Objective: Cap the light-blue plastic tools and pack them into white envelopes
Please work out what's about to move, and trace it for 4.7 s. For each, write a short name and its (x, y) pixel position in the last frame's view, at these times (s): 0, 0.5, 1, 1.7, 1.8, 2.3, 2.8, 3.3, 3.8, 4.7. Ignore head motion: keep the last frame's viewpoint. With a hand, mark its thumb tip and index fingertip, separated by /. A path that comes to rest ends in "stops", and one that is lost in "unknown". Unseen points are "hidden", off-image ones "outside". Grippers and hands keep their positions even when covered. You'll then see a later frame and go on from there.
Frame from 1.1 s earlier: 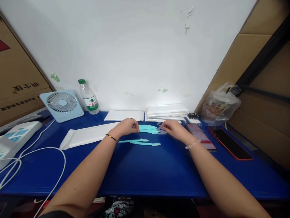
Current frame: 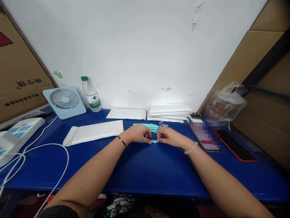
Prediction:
left hand: (150, 143)/(149, 139) (146, 132)/(144, 133) (148, 121)/(149, 127) (150, 125)/(147, 130) (151, 125)/(149, 131) (149, 133)/(149, 130) (146, 131)/(145, 132) (150, 134)/(148, 135) (146, 130)/(146, 131) (148, 129)/(146, 132)
right hand: (158, 141)/(160, 141) (162, 133)/(164, 134) (165, 123)/(164, 123) (163, 122)/(164, 123) (161, 124)/(162, 124) (167, 131)/(167, 131) (166, 131)/(166, 133) (163, 135)/(163, 137) (167, 131)/(165, 131) (167, 133)/(167, 134)

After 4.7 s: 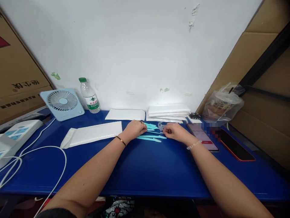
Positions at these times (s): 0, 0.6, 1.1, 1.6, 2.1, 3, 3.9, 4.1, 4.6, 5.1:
left hand: (147, 130)/(144, 132) (149, 133)/(148, 135) (144, 128)/(142, 130) (144, 126)/(143, 130) (148, 127)/(147, 130) (143, 125)/(143, 125) (145, 124)/(144, 125) (146, 125)/(146, 125) (147, 129)/(147, 130) (145, 125)/(144, 128)
right hand: (166, 133)/(165, 135) (163, 134)/(161, 136) (164, 128)/(161, 130) (163, 125)/(162, 125) (159, 128)/(157, 130) (164, 131)/(164, 131) (165, 121)/(166, 123) (163, 122)/(163, 124) (170, 124)/(169, 123) (167, 126)/(166, 128)

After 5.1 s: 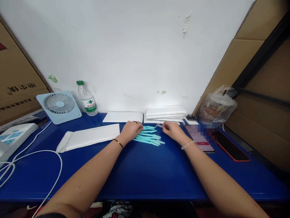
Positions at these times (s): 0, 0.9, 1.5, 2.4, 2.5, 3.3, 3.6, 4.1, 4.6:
left hand: (142, 128)/(141, 130) (143, 131)/(144, 131) (142, 129)/(144, 128) (146, 132)/(145, 135) (144, 131)/(144, 132) (141, 127)/(140, 130) (142, 127)/(142, 130) (143, 128)/(142, 131) (146, 130)/(145, 132)
right hand: (164, 128)/(163, 130) (172, 124)/(172, 125) (170, 129)/(169, 129) (159, 134)/(156, 133) (164, 131)/(161, 130) (169, 133)/(167, 131) (167, 130)/(167, 131) (164, 125)/(164, 127) (158, 128)/(159, 130)

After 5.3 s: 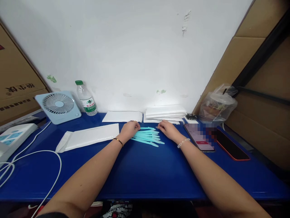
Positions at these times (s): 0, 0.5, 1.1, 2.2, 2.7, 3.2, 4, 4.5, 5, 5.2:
white padded envelope: (88, 137) (88, 137) (88, 137) (88, 137) (88, 137) (108, 132) (139, 125) (141, 133) (151, 121) (145, 125)
bunch of light-blue plastic tools: (147, 136) (147, 136) (147, 136) (153, 140) (173, 141) (172, 132) (178, 128) (176, 130) (202, 95) (156, 100)
left hand: (139, 128)/(139, 129) (141, 128)/(140, 129) (141, 129)/(141, 129) (150, 142)/(150, 139) (171, 158)/(167, 142) unknown
right hand: (158, 127)/(159, 129) (158, 127)/(158, 129) (158, 128)/(158, 131) (157, 142)/(153, 138) (160, 136)/(157, 138) (160, 125)/(159, 125) (162, 125)/(168, 128) (163, 125)/(168, 126) (184, 84)/(177, 94) (148, 94)/(149, 98)

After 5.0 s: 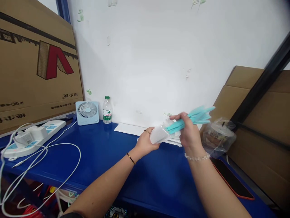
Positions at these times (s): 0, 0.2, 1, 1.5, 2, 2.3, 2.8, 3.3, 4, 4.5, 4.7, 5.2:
white padded envelope: (158, 136) (152, 138) (146, 139) (147, 134) (169, 127) stops
white padded envelope: (131, 130) (131, 130) (131, 130) (131, 130) (131, 130) (130, 127) (134, 136) (139, 135) (122, 122) (118, 128) (110, 141) (109, 141)
bunch of light-blue plastic tools: (188, 121) (167, 119) hidden hidden hidden hidden hidden hidden hidden hidden hidden hidden
left hand: (159, 144)/(158, 131) (159, 143)/(155, 131) (148, 138)/(153, 134) (145, 129)/(145, 126) (128, 129)/(128, 130) (128, 131)/(127, 131) (127, 127)/(128, 128) (130, 120)/(129, 120) (117, 106)/(118, 105) (130, 129)/(126, 117) (131, 141)/(130, 133) (147, 149)/(145, 146)
right hand: (183, 113)/(179, 118) (159, 115)/(159, 118) (149, 132)/(146, 119) (150, 119)/(154, 121) (178, 122)/(179, 123) (143, 137)/(141, 130) (151, 148)/(148, 143) (154, 162)/(154, 143) (150, 157)/(148, 145) (153, 161)/(149, 150) (154, 163)/(150, 151) (159, 150)/(156, 150)

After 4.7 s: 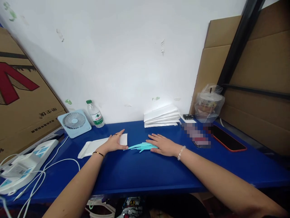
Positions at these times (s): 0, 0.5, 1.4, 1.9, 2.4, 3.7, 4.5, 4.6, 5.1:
left hand: (125, 138)/(122, 131) (143, 140)/(140, 138) (150, 135)/(148, 132) (148, 136)/(147, 137) (148, 137)/(147, 136) (149, 136)/(148, 137) (153, 139)/(152, 140) (151, 137)/(151, 138) (149, 138)/(149, 135)
right hand: (152, 151)/(146, 141) (154, 137)/(152, 137) (159, 135)/(159, 135) (162, 132)/(163, 133) (161, 142)/(162, 141) (159, 135)/(161, 135) (158, 140)/(161, 139) (159, 138)/(161, 138) (156, 143)/(158, 142)

